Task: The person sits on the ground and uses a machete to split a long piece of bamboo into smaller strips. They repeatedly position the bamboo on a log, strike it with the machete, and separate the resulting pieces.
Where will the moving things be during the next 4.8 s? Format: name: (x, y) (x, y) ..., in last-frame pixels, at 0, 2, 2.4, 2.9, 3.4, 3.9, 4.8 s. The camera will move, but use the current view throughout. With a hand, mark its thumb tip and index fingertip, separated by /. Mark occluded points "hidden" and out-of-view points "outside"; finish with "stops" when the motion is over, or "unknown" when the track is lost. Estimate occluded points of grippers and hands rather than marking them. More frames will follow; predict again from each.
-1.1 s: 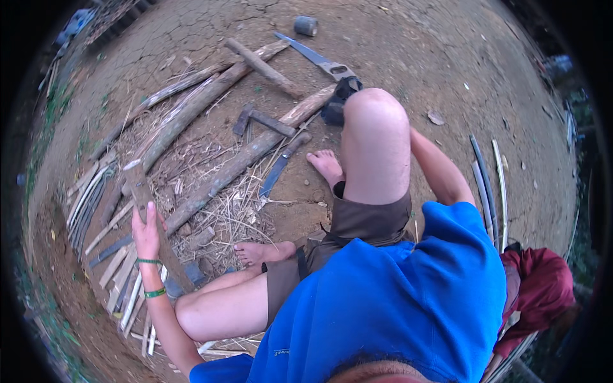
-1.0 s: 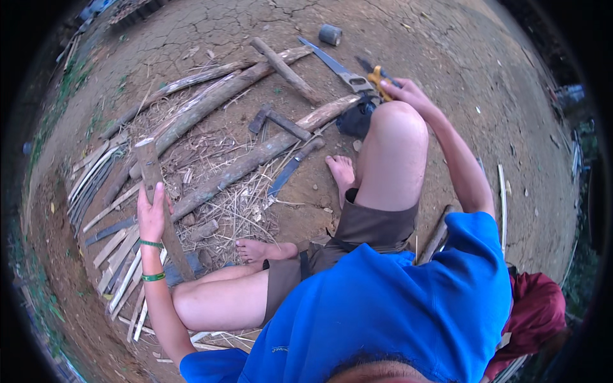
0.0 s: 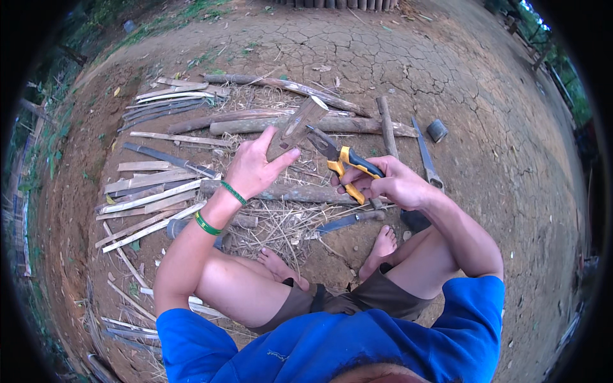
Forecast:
short wooden stick: (285, 139) (253, 181) (349, 242) (356, 240) stops
yellow and black pliers: (345, 163) (386, 181) (391, 158) (359, 185) (321, 241) stops
flat blue-grey bamboo strip: hidden (213, 261) (213, 261) (213, 261) (213, 261) (203, 263) (274, 162)
left hand: (295, 152)/(280, 137) (263, 134)/(256, 145) (357, 209)/(340, 206) (318, 157)/(326, 159) (187, 162)/(187, 165) (182, 268)/(186, 269) (248, 181)/(245, 181)
right hand: (374, 195)/(345, 183) (396, 193)/(384, 177) (397, 173)/(396, 170) (360, 193)/(359, 197) (323, 241)/(318, 227) (242, 269)/(240, 262) (278, 189)/(281, 184)

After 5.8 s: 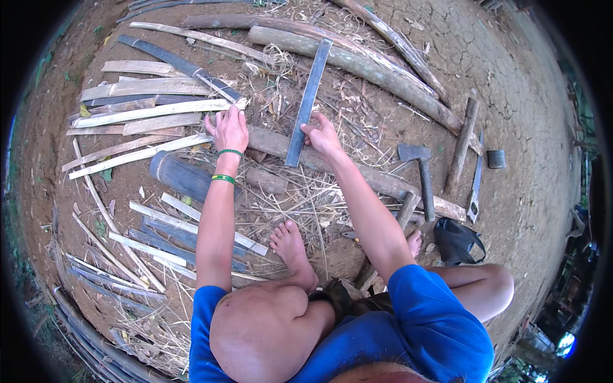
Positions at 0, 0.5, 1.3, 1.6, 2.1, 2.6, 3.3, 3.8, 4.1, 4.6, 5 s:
left hand: (243, 113)/(239, 113) (240, 110)/(235, 111) (243, 112)/(238, 114) (241, 118)/(237, 119) (254, 150)/(250, 152) (261, 169)/(257, 167) (273, 165)/(271, 159) (248, 162)/(244, 158) (266, 128)/(263, 127) stops
right hand: (301, 125)/(308, 116) (302, 126)/(310, 118) (305, 124)/(309, 116) (308, 137)/(321, 119) (322, 174)/(332, 147) (322, 172)/(332, 144) (323, 170)/(331, 142) (320, 177)/(326, 149) (321, 174)/(327, 147) (303, 127)/(311, 121) (303, 127)/(305, 121)

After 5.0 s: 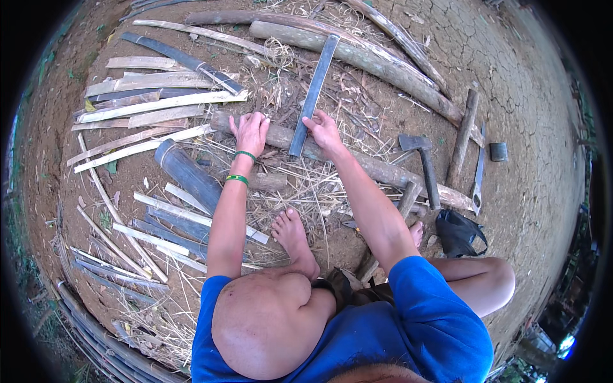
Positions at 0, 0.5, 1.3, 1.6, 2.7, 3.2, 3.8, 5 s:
long log with lichen patches: (345, 158) (345, 158) (345, 158) (345, 158) (372, 175) (367, 174) (362, 173) (358, 172)
left hand: (268, 121)/(264, 121) (269, 119)/(264, 120) (265, 127)/(261, 127) (263, 128)/(259, 128) (253, 123)/(248, 122) (255, 123)/(250, 123) (256, 123)/(251, 123) (263, 126)/(258, 127)
right hand: (303, 118)/(306, 112) (304, 117)/(307, 112) (303, 119)/(307, 113) (327, 152)/(337, 132) (368, 186)/(377, 164) (364, 184)/(374, 164) (339, 172)/(352, 156) (330, 176)/(343, 150)

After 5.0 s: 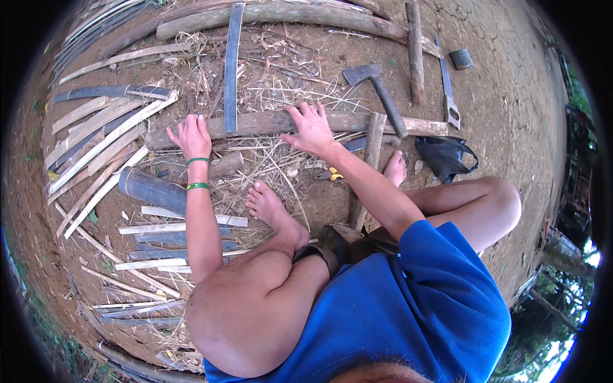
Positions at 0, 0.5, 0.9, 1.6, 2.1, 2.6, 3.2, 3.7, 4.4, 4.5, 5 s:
left hand: (201, 116)/(198, 119) (201, 115)/(198, 117) (200, 112)/(196, 115) (200, 110)/(196, 113) (201, 104)/(197, 109) (200, 107)/(196, 111) (202, 108)/(198, 110) (205, 108)/(201, 111) stops
right hand: (284, 136)/(288, 106) (299, 134)/(310, 107) (296, 133)/(308, 107) (306, 135)/(316, 111) (310, 134)/(324, 110) (309, 133)/(323, 111) (308, 132)/(324, 112) (310, 131)/(323, 109) (283, 111)/(292, 96) (246, 100)/(255, 88) (233, 92)/(237, 84)

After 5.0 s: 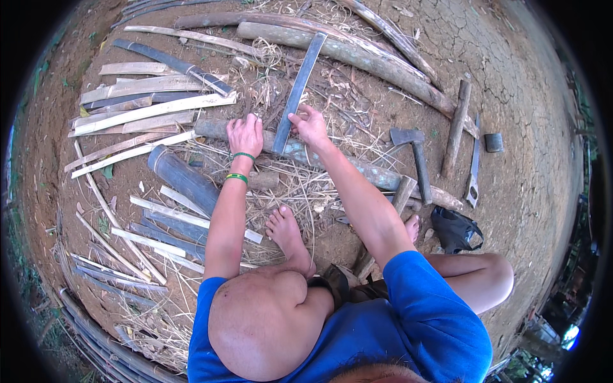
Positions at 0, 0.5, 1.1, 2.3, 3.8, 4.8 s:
left hand: (260, 120)/(255, 122) (260, 119)/(255, 121) (262, 122)/(258, 124) (273, 138)/(274, 132) (277, 140)/(277, 136) (281, 141)/(279, 136)
right hand: (288, 114)/(294, 108) (288, 114)/(295, 107) (290, 115)/(295, 107) (419, 157)/(426, 153) (413, 159)/(427, 153) (415, 153)/(426, 145)

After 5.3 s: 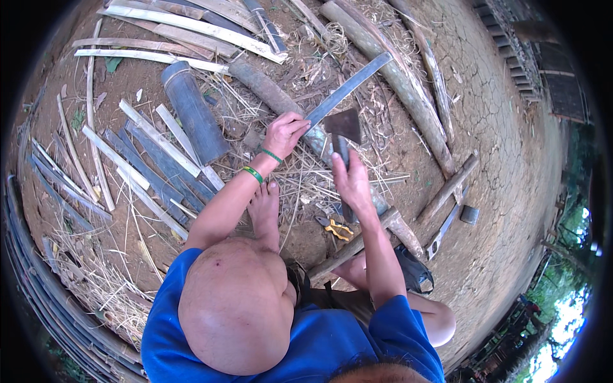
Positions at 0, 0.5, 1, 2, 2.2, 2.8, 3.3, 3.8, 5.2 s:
hatchet with dark handle: (342, 151) (327, 145) (331, 150) (341, 166) (341, 166) (327, 158) (326, 156) (335, 149) (371, 149)
left hand: (307, 128)/(307, 123) (306, 126)/(306, 122) (304, 128)/(304, 125) (328, 110)/(318, 104) (328, 112)/(314, 110) (333, 111)/(319, 108) (329, 110)/(316, 109) (327, 111)/(315, 108) (295, 82)/(291, 73)
right hand: (335, 156)/(337, 158) (322, 150)/(329, 145) (318, 151)/(326, 145) (332, 165)/(333, 168) (331, 164)/(333, 168) (315, 158)/(323, 152) (317, 157)/(324, 154) (321, 148)/(320, 152) (363, 151)/(366, 155)

